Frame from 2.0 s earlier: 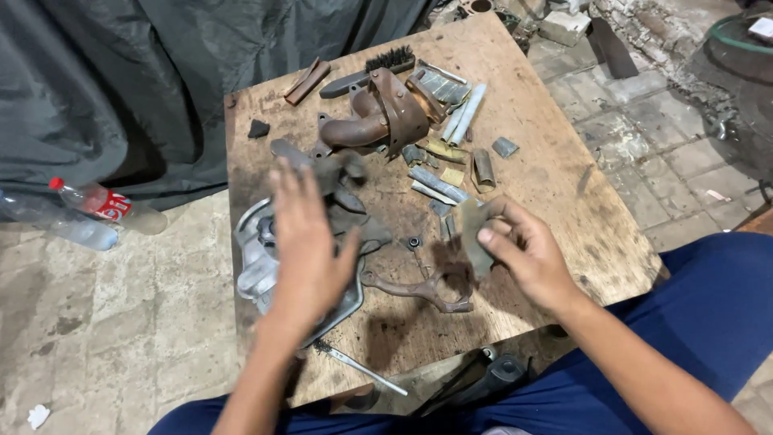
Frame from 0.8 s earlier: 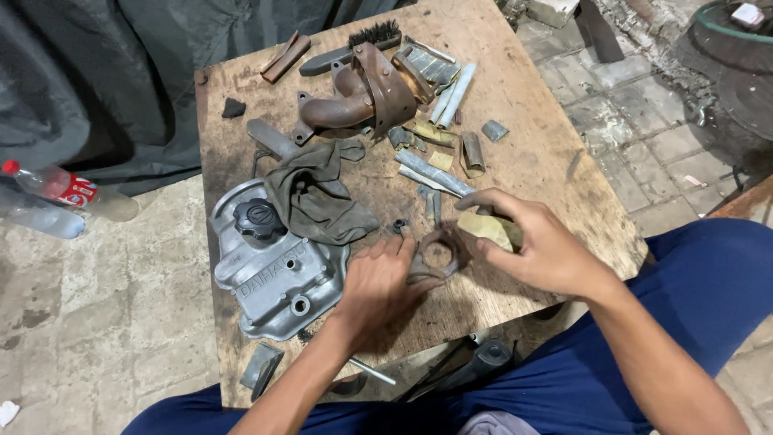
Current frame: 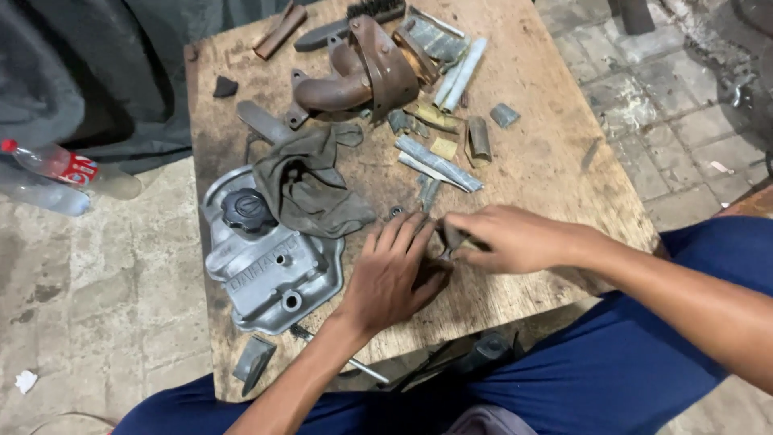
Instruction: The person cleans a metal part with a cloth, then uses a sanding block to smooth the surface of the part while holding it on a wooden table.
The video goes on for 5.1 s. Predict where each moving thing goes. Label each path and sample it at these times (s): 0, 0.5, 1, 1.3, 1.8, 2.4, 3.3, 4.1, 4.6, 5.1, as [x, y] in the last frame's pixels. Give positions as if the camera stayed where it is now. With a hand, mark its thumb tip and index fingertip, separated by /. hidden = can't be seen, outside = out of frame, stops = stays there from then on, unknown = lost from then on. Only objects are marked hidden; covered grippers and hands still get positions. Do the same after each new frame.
rusty metal bracket with ring: [437, 254] [432, 247] [418, 247] [415, 245] [416, 247] stops
folded yellowish sandpaper piece: [466, 239] [464, 234] [469, 235] [470, 237] [471, 234] [473, 233] [472, 235] [479, 248] [483, 252] [473, 252]
left hand: [444, 273]/[433, 219] [436, 269]/[433, 218] [436, 271]/[434, 254] [429, 273]/[434, 252] [433, 267]/[435, 250] [432, 268]/[430, 255] [434, 274]/[432, 257] [432, 271]/[431, 259] stops
right hand: [470, 254]/[448, 236] [468, 245]/[443, 224] [467, 244]/[440, 219] [459, 248]/[449, 234] [454, 246]/[455, 236] [453, 252]/[455, 240] [453, 254]/[461, 244] [456, 250]/[459, 243] [456, 255]/[455, 242] [451, 253]/[453, 239]

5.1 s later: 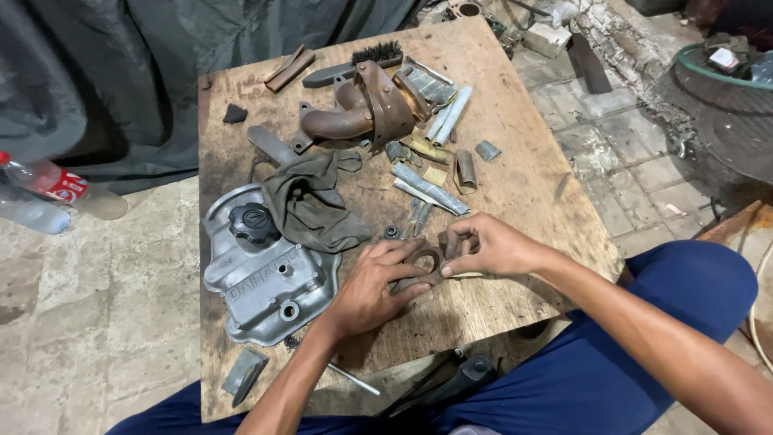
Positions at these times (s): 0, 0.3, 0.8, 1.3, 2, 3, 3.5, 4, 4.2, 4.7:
folded yellowish sandpaper piece: [469, 272] [461, 257] [466, 252] [470, 250] [471, 250] [468, 250] [455, 258] [459, 255] [458, 257] [457, 261]
right hand: [448, 272]/[449, 259] [443, 279]/[449, 262] [447, 260]/[447, 255] [453, 258]/[450, 251] [458, 259]/[457, 254] [453, 267]/[451, 260] [446, 274]/[449, 262] [450, 274]/[447, 264] [455, 277]/[451, 265] [449, 282]/[447, 264]

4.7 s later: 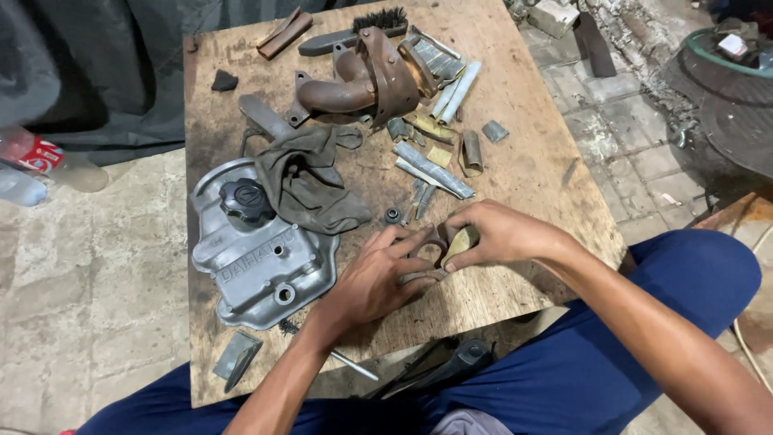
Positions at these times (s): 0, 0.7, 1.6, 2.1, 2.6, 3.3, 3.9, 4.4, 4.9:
folded yellowish sandpaper piece: [459, 245] [460, 245] [472, 233] [468, 241] [476, 229] [471, 220] [460, 254] [471, 249] [464, 248]
right hand: [450, 266]/[448, 248] [447, 269]/[441, 255] [460, 261]/[462, 248] [451, 266]/[459, 256] [459, 267]/[474, 254] [462, 239]/[464, 239] [470, 252]/[455, 244] [459, 254]/[449, 244] [453, 260]/[449, 257]

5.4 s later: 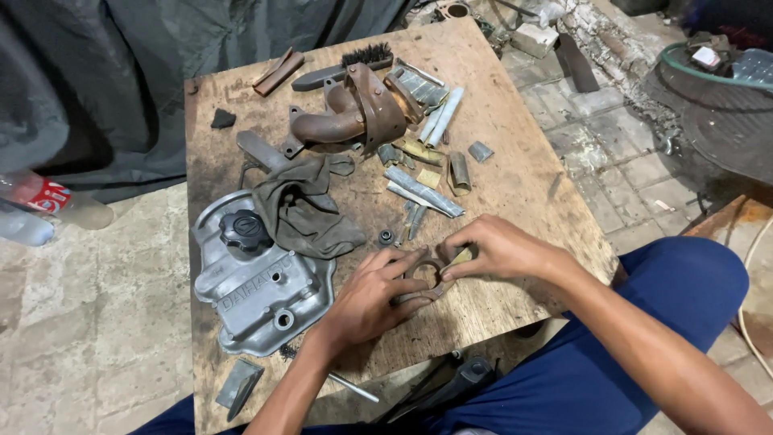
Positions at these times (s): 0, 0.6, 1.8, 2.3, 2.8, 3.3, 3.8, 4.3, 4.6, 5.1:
left hand: [428, 304]/[429, 291] [425, 305]/[426, 292] [416, 291]/[421, 277] [411, 292]/[419, 280] [411, 291]/[418, 280] [413, 298]/[420, 281] [410, 297]/[421, 275] [416, 287]/[417, 279] [423, 285]/[417, 281] [415, 287]/[418, 281]
right hand: [448, 273]/[446, 263] [443, 284]/[441, 274] [442, 261]/[438, 257] [439, 256]/[433, 248] [438, 264]/[435, 268] [444, 250]/[445, 251] [446, 260]/[449, 267] stops

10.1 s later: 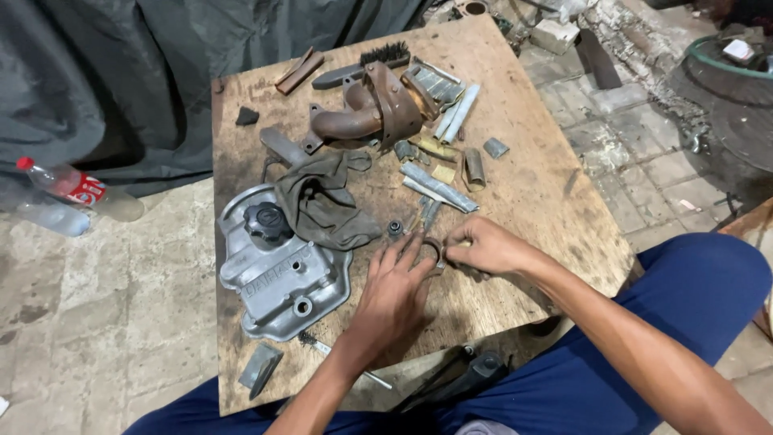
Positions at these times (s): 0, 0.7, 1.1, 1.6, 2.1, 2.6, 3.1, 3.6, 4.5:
folded yellowish sandpaper piece: [459, 245] [460, 242] [459, 238] [461, 248] [477, 230] [469, 251] [465, 247] [460, 255] [476, 219]
left hand: [426, 291]/[430, 273] [426, 296]/[429, 272] [428, 302]/[428, 270] [422, 284]/[430, 272] [426, 286]/[438, 270] [428, 289]/[436, 274] [427, 286]/[432, 275] [445, 315]/[432, 273] [435, 308]/[429, 272]
right hand: [449, 254]/[455, 263] [450, 252]/[458, 262] [448, 255]/[457, 265] [452, 257]/[457, 266] [459, 235]/[465, 250] [467, 258]/[469, 261] [464, 253]/[472, 268] [456, 261]/[472, 276] [452, 221]/[444, 238]

